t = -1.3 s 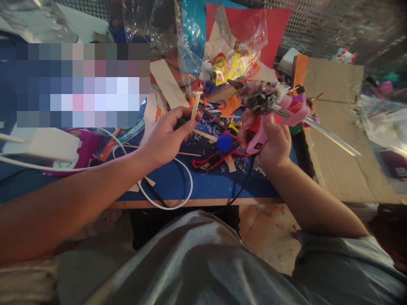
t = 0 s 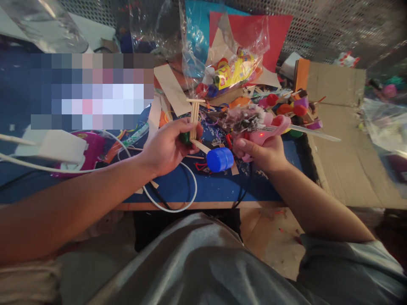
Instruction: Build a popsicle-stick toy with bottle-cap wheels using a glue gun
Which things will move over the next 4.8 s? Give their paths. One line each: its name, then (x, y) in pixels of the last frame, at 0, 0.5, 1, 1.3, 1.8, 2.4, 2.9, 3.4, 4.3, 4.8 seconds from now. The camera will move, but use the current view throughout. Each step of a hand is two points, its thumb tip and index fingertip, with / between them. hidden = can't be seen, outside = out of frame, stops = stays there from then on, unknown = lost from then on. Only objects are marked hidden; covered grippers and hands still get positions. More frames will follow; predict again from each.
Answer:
pink hot glue gun: (259, 131) (261, 118) (262, 116) (263, 119) (260, 128) (262, 128) (262, 128) (257, 111) (263, 123) (258, 126)
popsicle-stick frame with blue and green cap wheels: (197, 141) (198, 138) (197, 139) (198, 141) (198, 144) (198, 146) (197, 144) (197, 144) (201, 138) (197, 126)
left hand: (196, 122)/(197, 129) (194, 122)/(196, 126) (193, 133)/(196, 126) (197, 139)/(196, 130) (198, 141)/(196, 134) (199, 144)/(198, 135) (199, 138)/(199, 132) (202, 137)/(196, 127) (206, 129)/(201, 124) (205, 128)/(199, 129)
right hand: (235, 140)/(241, 150) (252, 123)/(248, 126) (253, 120)/(245, 133) (246, 125)/(238, 136) (232, 142)/(237, 147) (231, 146)/(240, 148) (234, 142)/(242, 151) (243, 125)/(240, 125) (240, 139)/(237, 143) (236, 140)/(231, 143)

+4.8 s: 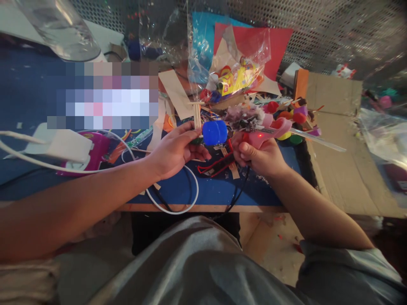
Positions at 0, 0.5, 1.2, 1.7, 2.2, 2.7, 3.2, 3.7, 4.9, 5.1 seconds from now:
popsicle-stick frame with blue and green cap wheels: (201, 130) (197, 129) (197, 133) (199, 141) (203, 146) (203, 146) (203, 148) stops
left hand: (209, 132)/(202, 133) (202, 131)/(199, 132) (201, 130)/(200, 131) (201, 132)/(202, 133) (205, 138)/(204, 136) (205, 143)/(205, 136) (206, 145)/(205, 138) stops
right hand: (239, 145)/(233, 147) (237, 143)/(233, 147) (238, 142)/(232, 145) (236, 143)/(234, 149) (225, 154)/(233, 156) (227, 154)/(235, 155) (224, 155)/(234, 155) (223, 156)/(235, 155) (219, 154)/(241, 156) (219, 153)/(241, 156)

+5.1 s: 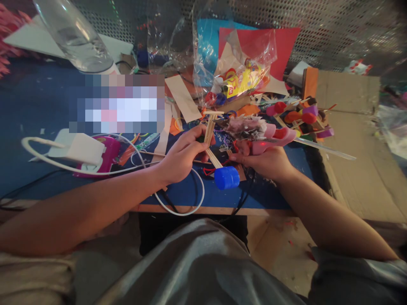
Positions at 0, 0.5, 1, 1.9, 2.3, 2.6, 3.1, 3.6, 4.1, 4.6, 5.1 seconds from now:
left hand: (213, 149)/(212, 142) (213, 149)/(212, 143) (211, 147)/(211, 142) (212, 147)/(211, 141) (212, 149)/(210, 143) (212, 148)/(210, 142) (211, 146)/(210, 139) (212, 144)/(211, 139) (214, 144)/(209, 137) (211, 140)/(207, 134) (212, 139)/(208, 134)
right hand: (225, 155)/(248, 157) (224, 156)/(250, 156) (224, 154)/(252, 155) (229, 152)/(255, 155) (229, 152)/(243, 158) (229, 151)/(253, 156) (231, 151)/(250, 158) (229, 151)/(253, 157) (227, 153)/(251, 159) (227, 155)/(237, 155) (238, 152)/(249, 166)

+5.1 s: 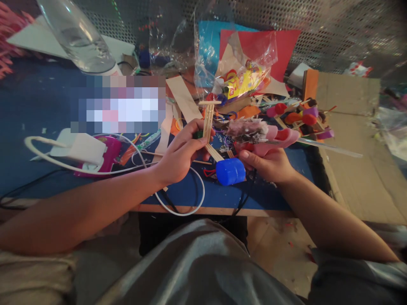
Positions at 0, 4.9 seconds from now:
popsicle-stick frame with blue and green cap wheels: (209, 147) (220, 151)

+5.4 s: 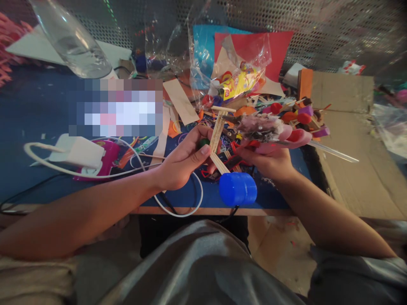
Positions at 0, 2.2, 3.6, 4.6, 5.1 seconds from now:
pink hot glue gun: (279, 138) (266, 111) (264, 126) stops
popsicle-stick frame with blue and green cap wheels: (216, 156) (198, 130) (224, 158) (226, 162) (226, 164)
V-shaped popsicle-stick piece: hidden hidden (232, 149) (227, 156) (228, 157)
left hand: (214, 146)/(211, 145) (194, 121)/(192, 123) (226, 154)/(222, 146) (228, 159)/(223, 150) (228, 160)/(224, 153)
right hand: (234, 149)/(239, 151) (240, 131)/(249, 124) (227, 151)/(234, 140) (222, 157)/(236, 140) (222, 160)/(235, 140)

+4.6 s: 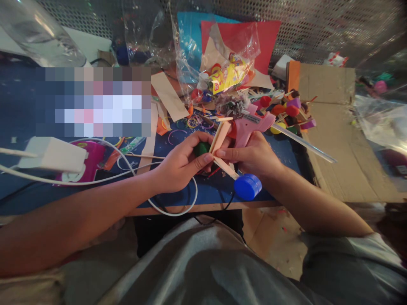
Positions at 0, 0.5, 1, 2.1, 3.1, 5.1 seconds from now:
pink hot glue gun: (249, 124) (250, 123) (262, 115) (272, 119) (275, 119) (272, 126)
popsicle-stick frame with blue and green cap wheels: (216, 158) (216, 161) (216, 164) (223, 171) (224, 171) (217, 175)
V-shaped popsicle-stick piece: (218, 152) (218, 154) (218, 156) (226, 163) (228, 164) (218, 166)
left hand: (218, 155)/(213, 147) (218, 157)/(214, 149) (217, 156)/(216, 153) (225, 168)/(221, 161) (228, 167)/(222, 161) (225, 165)/(222, 165)
right hand: (212, 154)/(226, 136) (212, 157)/(225, 136) (235, 132)/(238, 126) (225, 146)/(232, 128) (228, 142)/(233, 130) (227, 150)/(228, 137)

